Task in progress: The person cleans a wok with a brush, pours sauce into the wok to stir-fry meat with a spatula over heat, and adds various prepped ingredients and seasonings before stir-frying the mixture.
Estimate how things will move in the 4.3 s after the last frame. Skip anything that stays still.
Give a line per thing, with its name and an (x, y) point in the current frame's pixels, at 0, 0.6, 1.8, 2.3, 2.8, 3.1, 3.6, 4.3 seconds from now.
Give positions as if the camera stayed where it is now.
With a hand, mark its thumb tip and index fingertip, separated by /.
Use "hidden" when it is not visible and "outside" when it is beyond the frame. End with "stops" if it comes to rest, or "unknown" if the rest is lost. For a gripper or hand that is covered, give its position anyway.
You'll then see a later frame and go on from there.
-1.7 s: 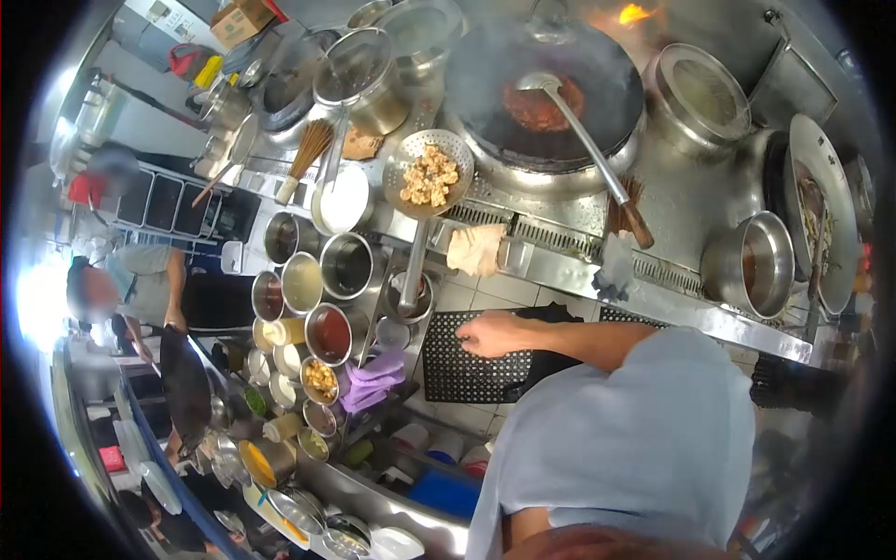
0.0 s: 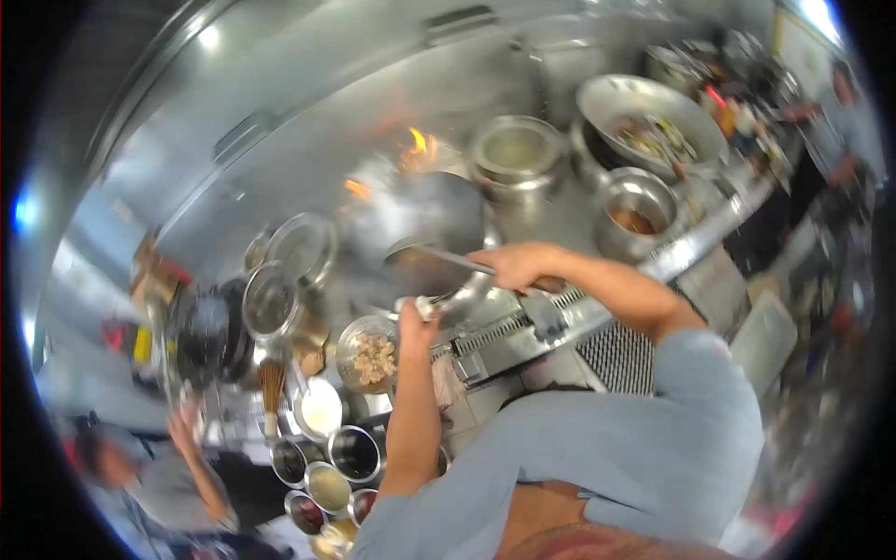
black wok: (417, 235) (432, 249) (426, 249) (420, 249) (418, 245) (413, 243) (420, 237) (406, 241)
long metal ladle with wooden grip: (455, 259) (456, 261) (452, 264) (450, 264) (456, 255) (467, 240) (428, 277) (462, 257)
white cloth: (420, 308) (426, 324) (425, 321) (421, 317) (417, 316) (424, 335) (423, 314) (400, 340)
dark red sauced meat: (410, 260) (402, 244) (388, 264) (404, 275) (393, 265) (385, 242) (390, 263) (406, 241)
left hand: (437, 310)/(427, 305) (428, 320)/(430, 319) (426, 313)/(428, 309) (421, 310)/(424, 306) (418, 309)/(420, 309) (433, 327)/(412, 325) (425, 310)/(429, 306) (415, 339)/(392, 334)
right hand: (502, 282)/(470, 262) (497, 284)/(475, 260) (498, 285)/(479, 259) (494, 281)/(473, 255) (476, 270)/(486, 273) (481, 268)/(484, 267) (444, 282)/(438, 286) (482, 271)/(483, 276)

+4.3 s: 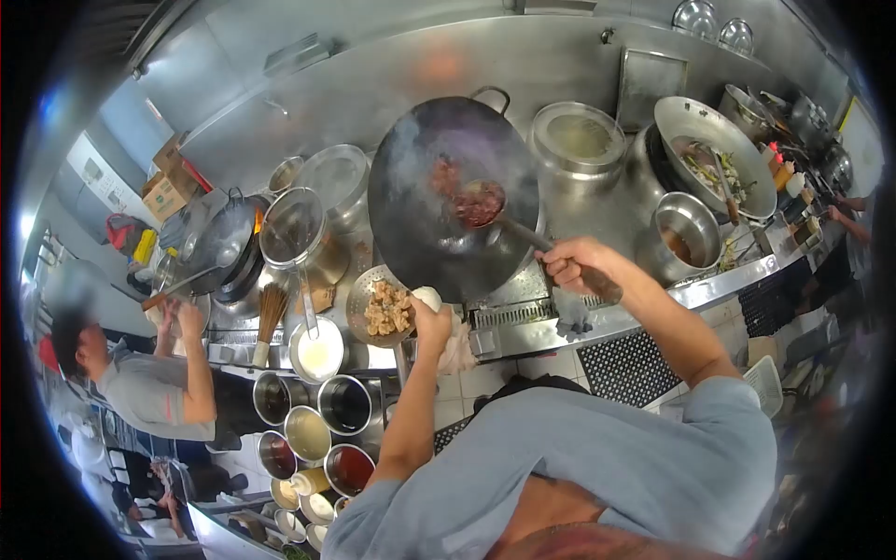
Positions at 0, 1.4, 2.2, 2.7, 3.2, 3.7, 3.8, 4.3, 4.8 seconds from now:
black wok: (454, 199) (477, 220) (456, 188) stops
long metal ladle with wooden grip: (526, 234) (495, 268) (529, 210) (461, 436) outside outside outside outside outside
white cloth: (427, 300) (460, 299) (497, 422) (512, 470) (596, 541) (628, 525) (630, 527) outside outside
dark red sauced meat: (473, 202) (449, 243) (467, 186) (386, 454) outside outside outside outside outside
left hand: (444, 303)/(420, 292) (461, 289)/(465, 290) (567, 366)/(561, 352) (533, 472)/(524, 471) (586, 542)/(586, 530) (614, 532)/(614, 526) (617, 534)/(616, 528) outside outside
right hand: (545, 255)/(544, 260) (531, 273)/(507, 283) (587, 233)/(564, 230) (566, 394)/(531, 408) (517, 552)/(493, 552) outside outside outside outside

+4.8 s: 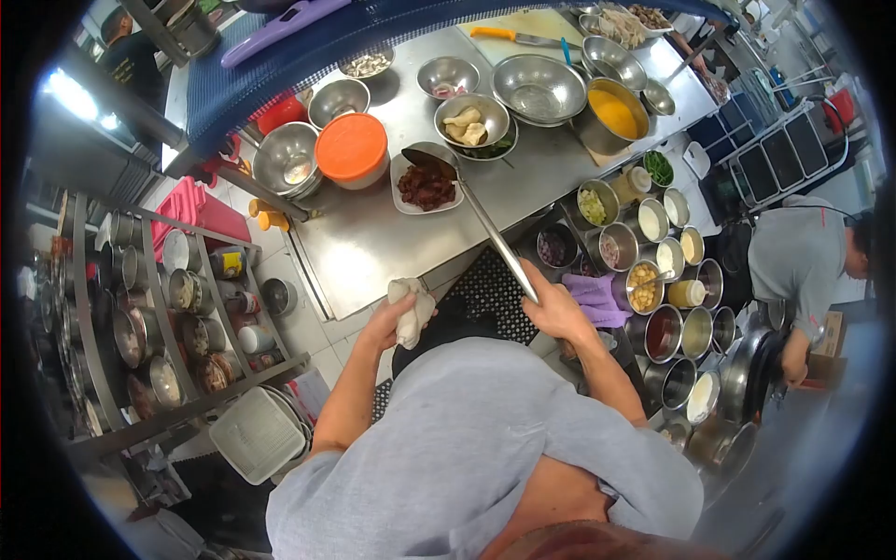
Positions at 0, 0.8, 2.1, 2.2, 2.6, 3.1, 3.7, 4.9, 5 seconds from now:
long metal ladle with wooden grip: (487, 224) (599, 306) outside outside outside (680, 452) (676, 398) outside outside
white cloth: (412, 308) (522, 328) (636, 538) (627, 540) (637, 502) (646, 429) (561, 364) (521, 438) (518, 429)
perforated metal skimmer: (659, 452) (659, 452) (676, 517) (670, 528) (691, 487) (666, 453) stops
golden fried meat pieces: (656, 450) (656, 450) (675, 497) (668, 510) (626, 539) stops
left hand: (414, 293)/(422, 289) (526, 336)/(535, 336) (628, 549)/(633, 535) (620, 547)/(627, 537) (631, 510)/(642, 502) (660, 428)/(652, 438) (568, 362)/(565, 374) (535, 447)/(528, 443) (532, 439)/(527, 434)
right hand: (530, 303)/(526, 260) (562, 411)/(569, 364) outside outside outside (640, 500)/(650, 480) (663, 444)/(661, 425) outside outside

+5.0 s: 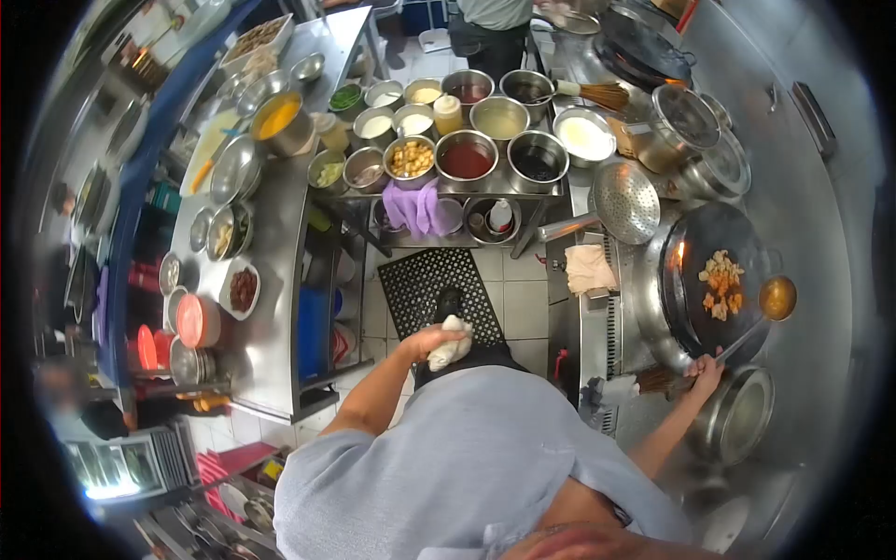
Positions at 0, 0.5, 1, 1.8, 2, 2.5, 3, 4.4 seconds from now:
long metal ladle with wooden grip: (741, 340) (571, 241) (434, 181) (431, 196) (425, 187) (449, 181) (650, 285) (736, 316)
white cloth: (451, 342) (383, 315) (333, 307) (334, 303) (337, 304) (333, 304) (480, 292) (652, 288)
left hand: (466, 335)/(470, 335) (387, 305)/(391, 310) (333, 294)/(344, 301) (333, 291)/(345, 293) (337, 294)/(347, 296) (333, 290)/(345, 294) (481, 281)/(491, 296) (668, 287)/(671, 289)
right hand: (707, 360)/(715, 347) (570, 312)/(558, 285) (427, 238)/(437, 222) (441, 230)/(443, 221) (430, 225)/(437, 217) (471, 225)/(459, 212) (637, 369)/(629, 333) (703, 359)/(716, 351)

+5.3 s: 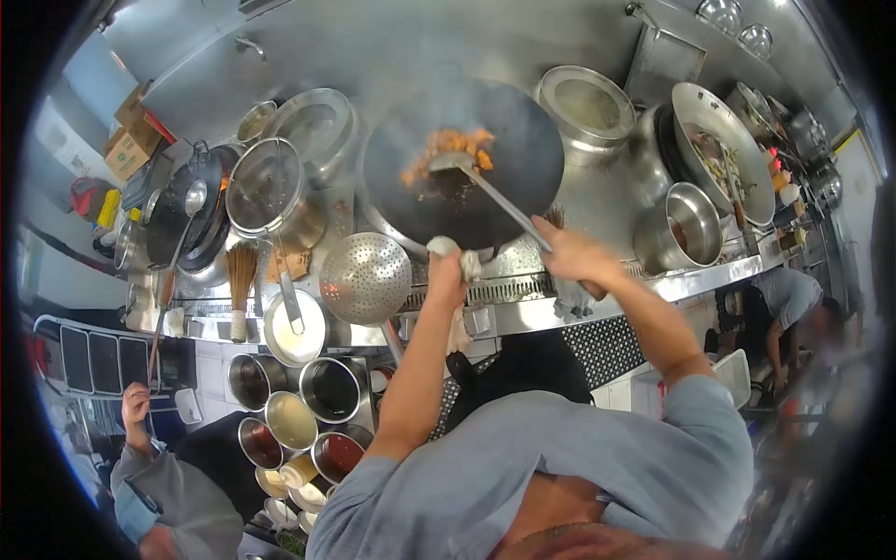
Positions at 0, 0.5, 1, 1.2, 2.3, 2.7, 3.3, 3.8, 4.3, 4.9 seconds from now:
long metal ladle with wooden grip: (504, 204) (508, 192) (489, 168) (519, 195) hidden hidden (520, 197) stops
white cloth: (458, 256) (451, 239) (482, 471) (496, 479) (567, 510) (539, 523) hidden hidden (483, 514) (574, 481)
golden fried meat pieces: (451, 151) (448, 169) (446, 168) (457, 185) stops
small metal spoon: hidden hidden hidden hidden (354, 507) (358, 486) (353, 475) (392, 319) (374, 458) hidden
left hand: (462, 255)/(465, 252) (447, 233)/(453, 232) (486, 460)/(469, 464) (519, 474)/(519, 482) (570, 506)/(560, 515) (534, 525)/(529, 530) (516, 521)/(513, 520) (427, 477)/(419, 472) (477, 509)/(468, 510) (566, 481)/(574, 479)
right hand: (550, 264)/(539, 225) (553, 251)/(546, 214) (540, 198)/(526, 170) (558, 231)/(544, 201) (332, 522)/(340, 513) (353, 497)/(356, 494) (346, 473)/(349, 474) (430, 315)/(418, 320) (394, 469)/(386, 465) outside

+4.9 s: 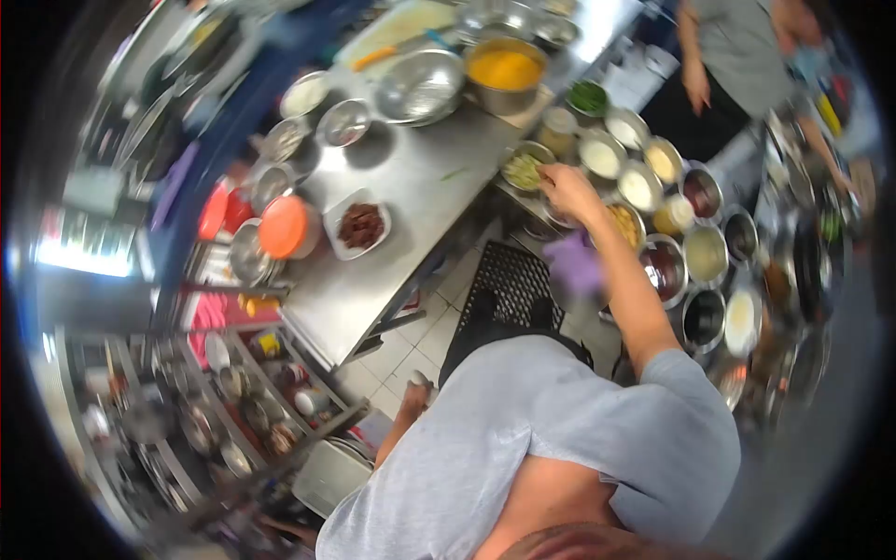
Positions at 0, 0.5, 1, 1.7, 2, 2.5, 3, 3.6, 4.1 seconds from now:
white cloth: (421, 382) (453, 420) (418, 379) (417, 336) (428, 318) (584, 408) (629, 450) (637, 451) (635, 456)
handful of pale green vegetable pieces: hidden hidden hidden (579, 222) (653, 390) (702, 516) (702, 516) (702, 516) hidden
left hand: (432, 380)/(421, 380) (457, 400)/(442, 397) (423, 368)/(408, 369) (427, 348)/(424, 340) (436, 326)/(434, 328) (596, 409)/(587, 410) (635, 459)/(619, 458) (649, 455)/(634, 452) (646, 457)/(629, 455)
right hand: (544, 187)/(546, 173) (523, 165)/(523, 161) (528, 169)/(526, 165) (582, 206)/(575, 206) (686, 396)/(678, 389) unknown

